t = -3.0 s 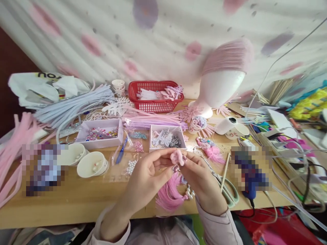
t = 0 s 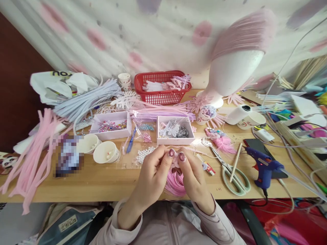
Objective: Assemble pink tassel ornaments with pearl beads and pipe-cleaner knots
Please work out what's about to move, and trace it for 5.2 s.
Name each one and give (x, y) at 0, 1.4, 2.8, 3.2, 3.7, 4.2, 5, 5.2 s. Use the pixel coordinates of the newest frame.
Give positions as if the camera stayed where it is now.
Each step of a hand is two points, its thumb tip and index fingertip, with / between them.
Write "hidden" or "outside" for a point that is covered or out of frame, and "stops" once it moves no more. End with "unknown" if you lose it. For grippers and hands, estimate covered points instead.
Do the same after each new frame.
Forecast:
small pink fabric flower: (175, 158) (164, 149) (187, 153) (184, 155) (179, 156) (185, 174) (180, 178) (185, 165)
left hand: (173, 151)/(167, 168) (163, 143)/(161, 150) (181, 154)/(186, 157) (179, 157)/(179, 162) (179, 163)/(170, 145) (176, 178)/(182, 178) (172, 177)/(179, 170) (180, 167)/(190, 161)
right hand: (178, 155)/(180, 171) (212, 127)/(214, 135) (193, 155)/(187, 164) (191, 158)/(185, 166) (184, 162)/(178, 160) (189, 181)/(185, 164) (187, 176)/(185, 173) (188, 163)/(189, 165)

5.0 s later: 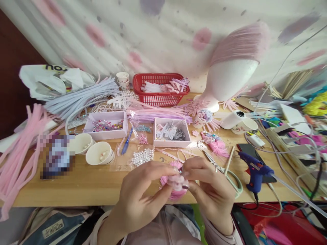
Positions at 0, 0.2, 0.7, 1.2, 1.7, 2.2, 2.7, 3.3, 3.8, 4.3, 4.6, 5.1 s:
small pink fabric flower: (177, 182) (182, 169) (216, 144) (218, 143) (231, 144) (183, 152) (167, 155) (183, 158) (170, 156) (169, 154) (168, 155) (167, 156)
small pink fabric flower: hidden hidden hidden (196, 116) (201, 133) (178, 151) (165, 155) (165, 157) (168, 153) (168, 152) (166, 153) (166, 154)
left hand: (168, 181)/(177, 174) (177, 171)/(188, 165) (204, 132)/(208, 132) (205, 115)/(202, 110) (212, 133)/(202, 124) (178, 152)/(187, 146) (157, 147)/(170, 152) (159, 154)/(167, 150) (160, 152)/(163, 144) (161, 153)/(160, 146) (164, 153)/(163, 149) (163, 156)/(156, 152)
right hand: (184, 180)/(183, 177) (185, 166)/(186, 168) (222, 145)/(216, 147) (225, 145)/(215, 147) (243, 145)/(230, 149) (191, 152)/(187, 157) (174, 155)/(173, 159) (188, 152)/(189, 156) (177, 153)/(176, 156) (176, 152)/(176, 156) (174, 155)/(173, 159) (173, 159)/(175, 164)

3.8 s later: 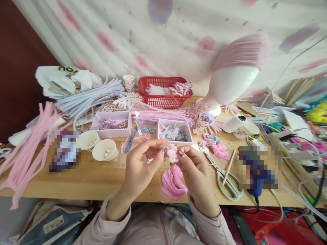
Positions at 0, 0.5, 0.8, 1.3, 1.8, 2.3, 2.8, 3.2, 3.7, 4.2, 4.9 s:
small pink fabric flower: (173, 154) (172, 152) (171, 153) (170, 154) (173, 156) (174, 157) (175, 161) (174, 160) (168, 158) (158, 165) (143, 170)
small pink fabric flower: (171, 152) (170, 150) (169, 151) (167, 153) (169, 155) (170, 156) (173, 161) (173, 159) (168, 157) (161, 164) (159, 158)
left hand: (163, 151)/(166, 143) (164, 151)/(164, 145) (167, 151)/(166, 148) (166, 154)/(159, 150) (172, 154)/(169, 147) (177, 153)/(173, 152) (176, 160)/(174, 159) (176, 157)/(176, 158) (167, 163)/(167, 155) (150, 170)/(160, 159) (148, 175)/(146, 168)
right hand: (179, 152)/(179, 155) (178, 151)/(178, 154) (177, 153)/(176, 157) (175, 156)/(177, 161) (180, 156)/(191, 157) (180, 156)/(191, 157) (175, 162)/(176, 175) (177, 157)/(174, 171) (167, 158)/(168, 171) (158, 162)/(163, 176) (182, 151)/(184, 163)

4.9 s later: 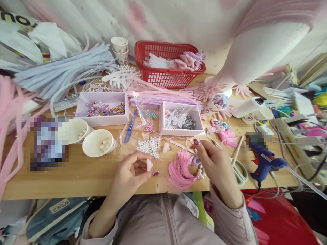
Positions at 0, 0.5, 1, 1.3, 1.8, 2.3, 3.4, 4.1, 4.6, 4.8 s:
pink tassel ornament with pearls and bow: (185, 170) (185, 170) (185, 170) (188, 168) (185, 174) (188, 175) (194, 185) (198, 176) (211, 175) (211, 175)
small pink fabric flower: (149, 165) (158, 165) (164, 171) (169, 173) (188, 159) (191, 153) (201, 169) (211, 162) (211, 162) (215, 163)
left hand: (154, 170)/(151, 162) (165, 167)/(161, 159) (168, 171)/(166, 168) (170, 172)/(170, 170) (191, 167)/(195, 148) (203, 167)/(190, 146) (203, 182)/(211, 165) (211, 164)/(219, 156) (212, 166)/(223, 157) (213, 167)/(225, 156)
right hand: (195, 142)/(194, 154) (212, 162)/(210, 160) (195, 145)/(195, 148) (201, 147)/(201, 142) (203, 162)/(201, 160) (198, 160)/(201, 152) (219, 152)/(237, 139) (225, 148)/(239, 139) (219, 147)/(231, 141) (220, 145)/(232, 138)

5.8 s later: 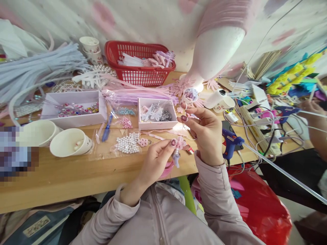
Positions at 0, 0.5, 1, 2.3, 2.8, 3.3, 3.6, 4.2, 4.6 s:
pink tassel ornament with pearls and bow: (172, 163) (173, 163) (177, 162) (164, 158) (159, 159) (159, 161) stops
small pink fabric flower: (178, 143) (180, 141) (184, 143) (164, 128) (152, 137) (153, 142) (154, 143) (156, 145) (156, 145)
blue hot glue gun: (231, 142) (231, 142) (231, 142) (231, 142) (231, 140) (241, 151) (182, 146) (176, 142) (187, 155)
left hand: (177, 140)/(181, 153) (179, 137)/(185, 142) (192, 150)/(189, 135) (171, 130)/(171, 125) (159, 138)/(159, 138) (160, 142)/(157, 142) (162, 143)/(159, 142) (157, 143)/(161, 145) (153, 145)/(158, 145)
right hand: (180, 118)/(187, 113) (183, 113)/(190, 109) (188, 112)/(193, 107) (165, 155)/(163, 149) (220, 143)/(230, 146) (215, 149)/(216, 155) (174, 147)/(170, 150) (168, 143)/(165, 146) (182, 161)/(184, 166)

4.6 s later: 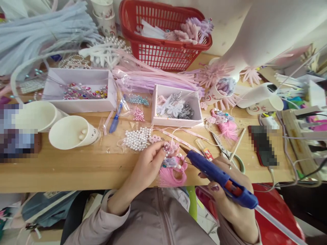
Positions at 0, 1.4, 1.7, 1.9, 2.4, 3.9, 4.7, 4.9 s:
blue hot glue gun: (220, 178) (208, 178) (209, 180) (211, 180) (212, 181) (267, 152) (271, 163) (271, 163)
left hand: (168, 147)/(173, 146) (166, 150)/(172, 148) (166, 149)/(173, 147) (166, 150)/(172, 147) (165, 150)/(172, 146) (168, 149)/(172, 149) (167, 151)/(173, 154) (167, 151)/(175, 153)
right hand: (209, 183)/(204, 182) (191, 178)/(205, 187) (192, 181)/(205, 188) (192, 180)/(208, 191) (194, 182)/(201, 187) (255, 156)/(258, 168) (160, 133)/(157, 137) (162, 132)/(159, 136)

